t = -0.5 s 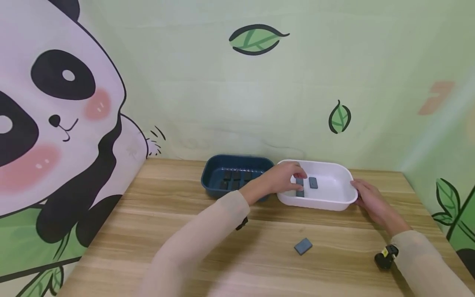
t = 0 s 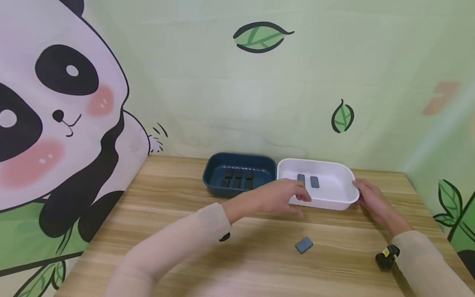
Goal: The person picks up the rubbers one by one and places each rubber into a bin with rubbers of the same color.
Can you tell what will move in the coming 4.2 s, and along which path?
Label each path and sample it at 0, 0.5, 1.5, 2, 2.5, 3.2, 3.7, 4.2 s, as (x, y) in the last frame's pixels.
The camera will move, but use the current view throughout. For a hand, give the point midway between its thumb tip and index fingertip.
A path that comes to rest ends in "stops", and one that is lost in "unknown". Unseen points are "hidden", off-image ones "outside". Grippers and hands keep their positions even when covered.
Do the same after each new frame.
blue-gray rectangular rubber: (304, 245) (304, 245) (305, 244) (310, 233) (319, 196) (318, 190) stops
left hand: (297, 204) (297, 234) (298, 238) (300, 227) (309, 194) (310, 186) (309, 189) (307, 190)

